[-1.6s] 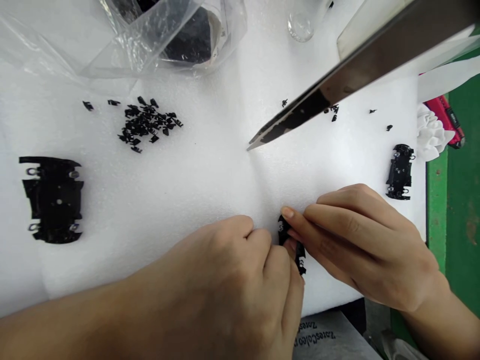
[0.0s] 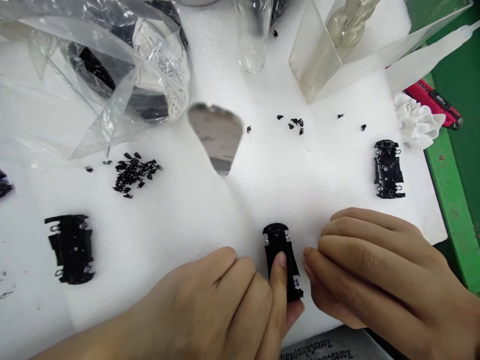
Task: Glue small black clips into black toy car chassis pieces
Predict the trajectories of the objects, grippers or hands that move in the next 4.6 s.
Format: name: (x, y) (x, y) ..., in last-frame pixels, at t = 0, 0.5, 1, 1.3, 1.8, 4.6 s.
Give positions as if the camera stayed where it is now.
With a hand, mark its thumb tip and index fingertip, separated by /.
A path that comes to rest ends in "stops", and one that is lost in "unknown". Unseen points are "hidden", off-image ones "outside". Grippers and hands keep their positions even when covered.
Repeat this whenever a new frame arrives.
black toy car chassis: (282, 262) hidden outside outside hidden hidden
black toy car chassis: (389, 169) (389, 169) (389, 169) (389, 169) (298, 248) hidden
left hand: (277, 281)/(286, 256) outside/(269, 349) (288, 350)/outside (278, 307)/(271, 311) (276, 275)/(287, 269) unknown
right hand: (325, 257)/(312, 277) (282, 273)/(307, 284) outside outside (311, 248)/(330, 264) (440, 92)/outside

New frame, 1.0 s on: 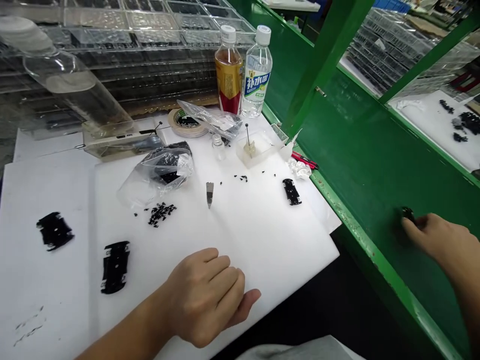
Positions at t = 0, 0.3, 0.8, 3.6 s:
black toy car chassis: (408, 216) (404, 217) (394, 220) hidden
black toy car chassis: (291, 191) (291, 191) (251, 236) hidden
left hand: (247, 281)/(238, 298) (245, 272)/(242, 275) (243, 255)/(248, 250) unknown
right hand: (402, 206)/(420, 228) (351, 199)/(361, 204) (262, 238)/(270, 242) (291, 161)/(300, 145)

